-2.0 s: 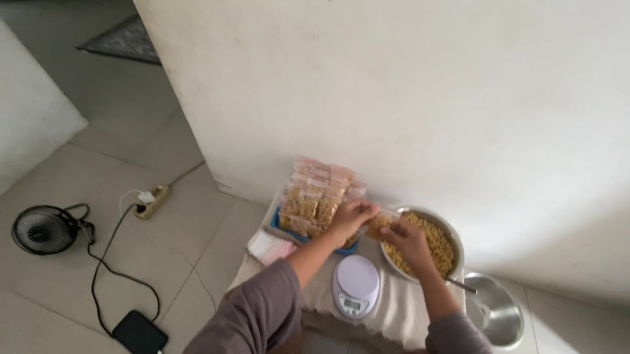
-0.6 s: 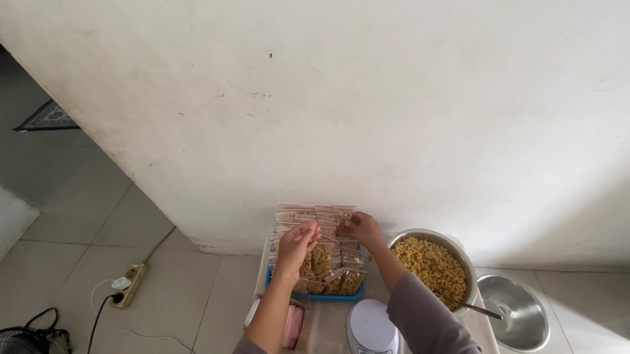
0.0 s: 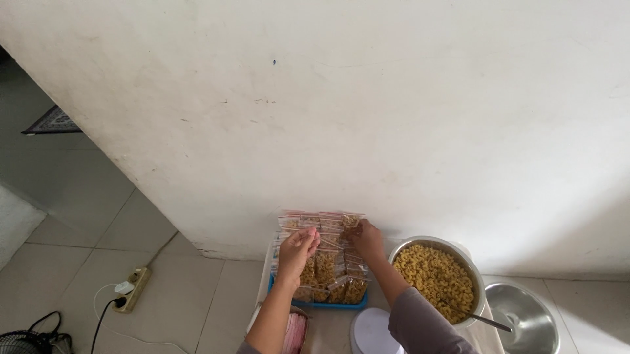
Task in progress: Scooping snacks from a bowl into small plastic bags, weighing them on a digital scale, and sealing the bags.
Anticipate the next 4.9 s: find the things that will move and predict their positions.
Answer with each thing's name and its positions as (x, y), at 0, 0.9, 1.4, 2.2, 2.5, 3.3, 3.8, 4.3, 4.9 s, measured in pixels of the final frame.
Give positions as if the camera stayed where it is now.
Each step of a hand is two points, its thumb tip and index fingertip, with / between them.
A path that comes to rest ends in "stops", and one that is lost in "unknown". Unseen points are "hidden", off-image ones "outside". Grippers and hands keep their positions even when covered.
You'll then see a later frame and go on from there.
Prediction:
small clear zip bag: hidden hidden hidden (273, 323) (273, 329) (307, 307) (389, 307) (418, 293) (431, 274)
left hand: (313, 233)/(314, 230) (303, 270)/(303, 267) (245, 316)/(248, 312) (245, 318)/(249, 311) (252, 314)/(256, 305) (304, 329)/(298, 290) (399, 332)/(396, 288) (423, 307)/(425, 275) (436, 285)/(437, 262)
right hand: (352, 236)/(358, 226) (358, 280)/(366, 267) (289, 333)/(285, 321) (287, 332)/(284, 328) (294, 337)/(292, 333) (320, 313)/(323, 307) (397, 316)/(399, 308) (431, 295)/(420, 291) (436, 275)/(435, 268)

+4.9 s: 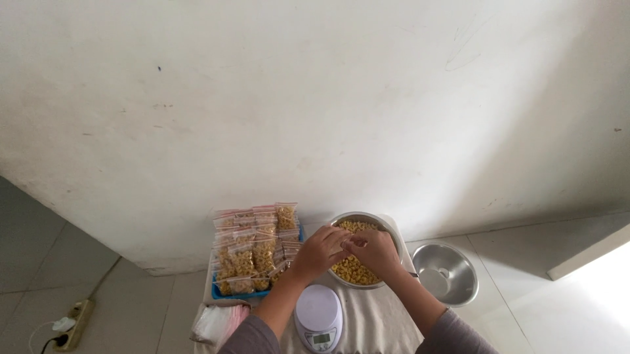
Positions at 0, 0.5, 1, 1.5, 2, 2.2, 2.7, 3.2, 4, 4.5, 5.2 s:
small clear zip bag: (346, 245) (334, 240) (340, 241) (344, 245) (343, 247) (344, 247) (346, 245) (346, 245) (345, 241) (345, 245) (348, 245)
metal spoon: (412, 274) (400, 273) (393, 256) (392, 240) (390, 233) (391, 234) (389, 232) (385, 230) (390, 252) (396, 235) (391, 234)
left hand: (351, 254)/(350, 233) (340, 245)/(337, 228) (346, 244)/(342, 227) (352, 250)/(347, 234) (354, 253)/(348, 234) (354, 252)/(348, 234) (356, 253)/(349, 234) (355, 253)/(348, 234) (353, 247)/(346, 229) (354, 251)/(348, 233) (356, 254)/(350, 234)
right hand: (351, 244)/(352, 239) (404, 280)/(400, 266) (413, 243)/(402, 252) (423, 227)/(406, 236) (415, 219)/(398, 229) (414, 219)/(398, 230) (414, 217)/(397, 228) (405, 218)/(390, 229) (413, 241)/(398, 247) (425, 224)/(408, 231) (415, 221)/(399, 231)

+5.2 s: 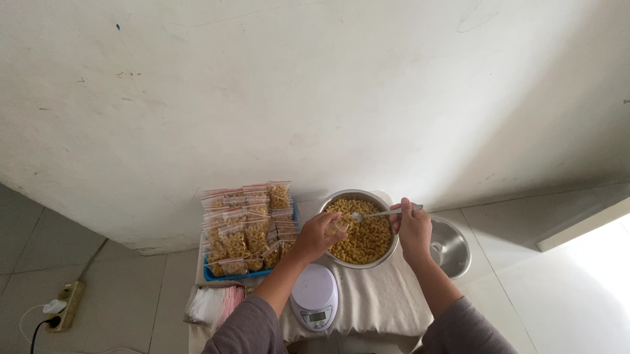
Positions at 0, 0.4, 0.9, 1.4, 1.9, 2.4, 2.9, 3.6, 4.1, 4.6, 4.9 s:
metal spoon: (383, 213) (382, 213) (387, 208) (380, 232) (392, 215) (381, 214) (382, 213) (386, 214) (379, 232) (388, 215) (382, 213)
right hand: (408, 200)/(391, 210) (406, 200)/(389, 210) (412, 198)/(395, 207) (396, 223)/(386, 230) (420, 204)/(404, 210) (407, 201)/(391, 210) (407, 201)/(390, 210) (408, 203)/(396, 211) (398, 220)/(389, 229) (417, 205)/(400, 210) (407, 203)/(392, 210)

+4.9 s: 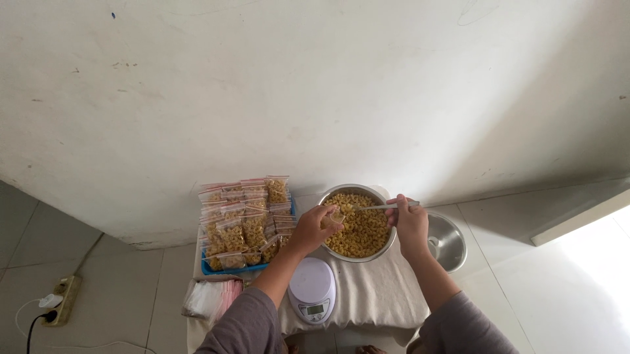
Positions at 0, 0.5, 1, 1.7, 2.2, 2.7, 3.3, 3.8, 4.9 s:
metal spoon: (378, 206) (376, 209) (376, 208) (380, 202) (375, 224) (382, 212) (379, 207) stops
right hand: (403, 196)/(388, 203) (401, 197)/(386, 205) (399, 197)/(384, 205) (400, 192)/(388, 201) (389, 213)/(383, 222) (408, 201)/(392, 208) (406, 196)/(389, 204) (403, 195)/(387, 204) (400, 196)/(384, 204)

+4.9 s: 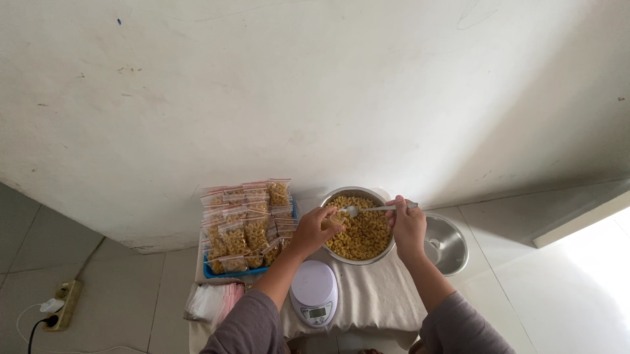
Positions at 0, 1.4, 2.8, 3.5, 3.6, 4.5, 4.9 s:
metal spoon: (377, 208) (378, 223) (378, 207) (379, 207) (378, 207) (378, 227) (383, 217)
right hand: (402, 197)/(386, 205) (400, 210)/(391, 218) (405, 195)/(388, 204) (403, 195)/(387, 203) (401, 194)/(386, 204) (390, 213)/(388, 223) (407, 204)/(395, 212)

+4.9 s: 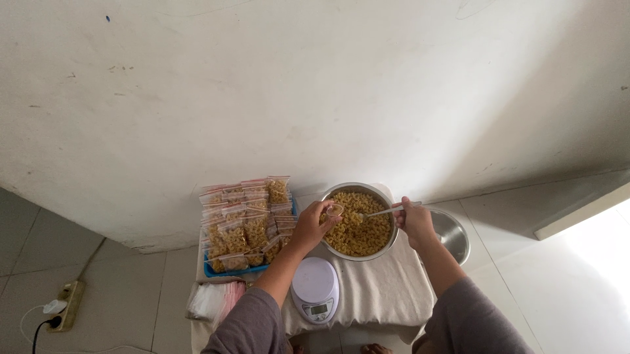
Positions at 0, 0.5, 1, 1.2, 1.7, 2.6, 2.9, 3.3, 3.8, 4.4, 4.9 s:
small clear zip bag: (332, 212) (335, 217) (334, 217) (335, 217) (336, 216) (332, 212) (325, 217) (313, 259) (323, 275) (315, 284) (315, 284)
metal spoon: (383, 211) (378, 203) (378, 200) (376, 201) (377, 200) (382, 198) (390, 208) (386, 233) (387, 247) (388, 251) (380, 265)
left hand: (340, 217)/(332, 203) (343, 223)/(337, 207) (344, 223)/(336, 206) (343, 223)/(335, 205) (344, 223)/(336, 206) (337, 213)/(331, 201) (329, 214)/(321, 205) (321, 259)/(316, 246) (333, 279)/(325, 262) (310, 278)/(295, 251) (293, 284)/(280, 259)
right hand: (407, 198)/(394, 207) (403, 190)/(388, 199) (403, 189)/(387, 197) (401, 189)/(386, 196) (402, 188)/(385, 196) (412, 188)/(395, 195) (418, 195)/(402, 204) (410, 216)/(395, 227) (414, 228)/(401, 238) (415, 232)/(401, 242) (401, 245)/(393, 256)

